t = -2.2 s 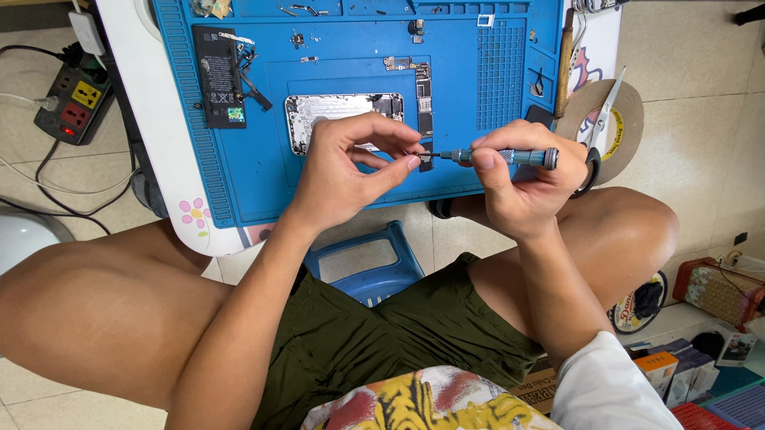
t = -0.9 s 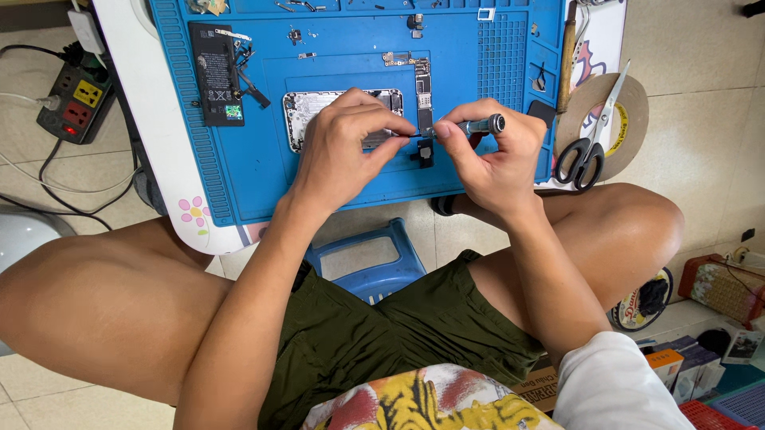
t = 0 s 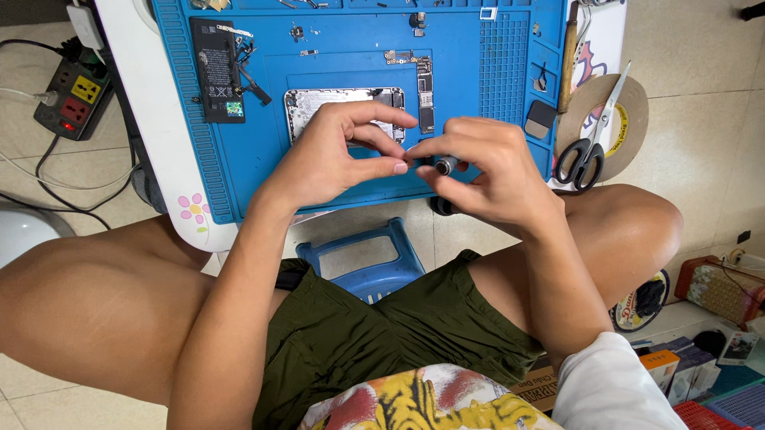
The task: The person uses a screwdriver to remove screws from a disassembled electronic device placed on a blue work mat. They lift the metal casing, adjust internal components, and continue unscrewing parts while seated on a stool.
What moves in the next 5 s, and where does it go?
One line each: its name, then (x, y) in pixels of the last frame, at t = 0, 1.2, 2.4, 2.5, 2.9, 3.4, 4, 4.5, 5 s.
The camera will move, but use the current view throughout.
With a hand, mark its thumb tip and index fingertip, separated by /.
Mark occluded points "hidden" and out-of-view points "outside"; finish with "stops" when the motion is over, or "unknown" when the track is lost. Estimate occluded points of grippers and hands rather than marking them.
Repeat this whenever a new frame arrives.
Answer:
blue-grey precision screwdriver: (435, 164) (416, 177) (421, 116) (421, 115) (421, 115) (431, 113) (451, 126) stops
left hand: (404, 168)/(416, 121) (391, 180)/(413, 132) (386, 149)/(388, 134) (388, 148)/(389, 135) (388, 148)/(388, 137) (386, 148)/(388, 130) (384, 144)/(386, 143) (383, 134)/(387, 142) (383, 134)/(389, 141)
right hand: (421, 161)/(413, 156) (401, 174)/(400, 172) (414, 130)/(406, 124) (413, 130)/(407, 123) (409, 133)/(407, 121) (425, 123)/(415, 123) (432, 132)/(428, 130) (432, 135)/(429, 130) (432, 125)/(431, 129)

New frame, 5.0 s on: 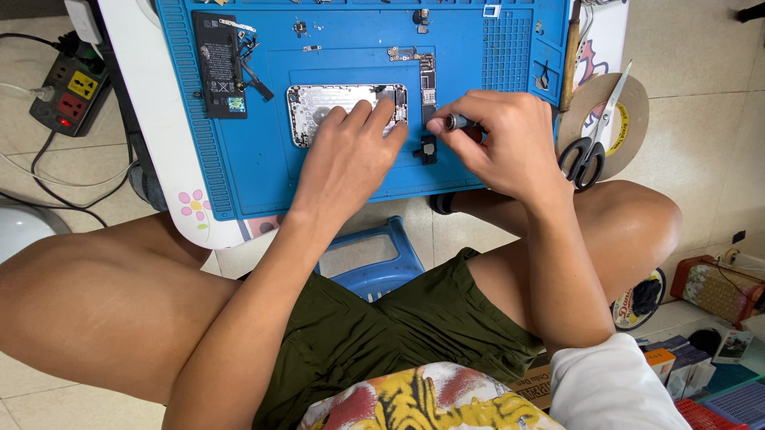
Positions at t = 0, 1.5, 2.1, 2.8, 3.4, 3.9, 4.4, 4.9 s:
blue-grey precision screwdriver: (457, 122) (462, 111) (445, 117) (441, 120) (432, 123) (425, 123) (432, 123) (434, 124)
left hand: (387, 128)/(393, 136) (392, 142)/(399, 120) (392, 144)/(399, 119) (395, 142)/(399, 124) stops
right hand: (438, 119)/(436, 123) (451, 98)/(454, 110) (432, 105)/(435, 114) (427, 114)/(437, 106) (428, 113)/(436, 109) (414, 115)/(426, 113) (423, 114)/(427, 110) (430, 114)/(432, 111)

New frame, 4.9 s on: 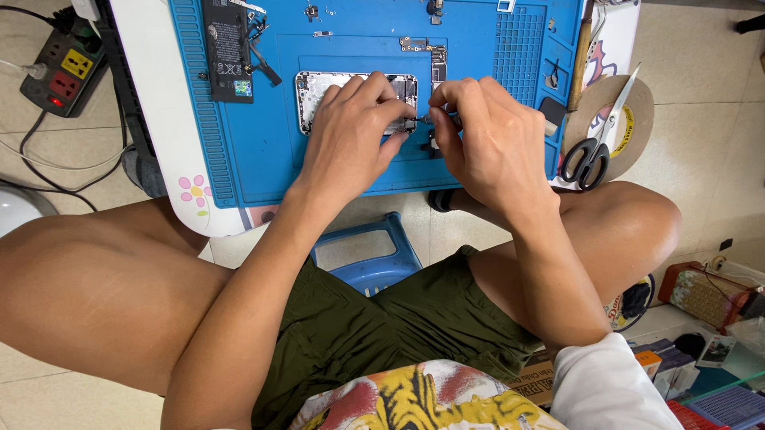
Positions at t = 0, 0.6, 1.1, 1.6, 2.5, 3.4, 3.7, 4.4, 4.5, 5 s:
blue-grey precision screwdriver: (446, 116) (442, 116) (463, 110) (485, 104) (500, 109) (496, 110) (494, 111) (489, 108) (503, 105) (503, 116)
left hand: (406, 132)/(411, 112) (406, 132)/(410, 112) (404, 130)/(401, 120) (407, 136)/(411, 113) (410, 136)/(415, 113) (400, 110)/(396, 107) (386, 109)/(385, 113) (376, 96)/(379, 104) (376, 87)/(379, 95) (404, 95)/(409, 98)
right hand: (442, 105)/(444, 103) (437, 104)/(440, 104) (413, 100)/(436, 117) (472, 90)/(472, 84) (489, 97)/(487, 102) (486, 98)/(483, 104) (483, 99)/(480, 106) (482, 99)/(486, 103) (489, 97)/(498, 102) (478, 96)/(472, 95)

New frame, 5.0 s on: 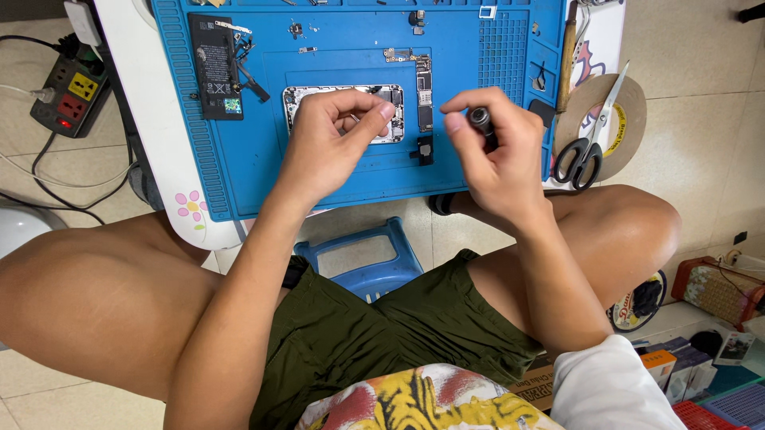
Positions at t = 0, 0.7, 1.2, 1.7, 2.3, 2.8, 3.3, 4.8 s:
blue-grey precision screwdriver: (483, 124) (447, 136) (453, 138) (451, 139) (448, 141) (443, 143) (448, 131) (432, 128)
left hand: (387, 107)/(393, 109) (399, 118)/(406, 124) (407, 124)/(414, 124) (405, 124)/(413, 121) (405, 129)/(411, 124) (410, 134)/(408, 136) (397, 126)/(405, 125) (376, 121)/(386, 111)
right hand: (457, 106)/(452, 105) (408, 121)/(407, 126) (411, 123)/(413, 127) (414, 123)/(411, 128) (412, 125)/(411, 131) (411, 133)/(409, 134) (409, 125)/(408, 129) (410, 126)/(408, 127)

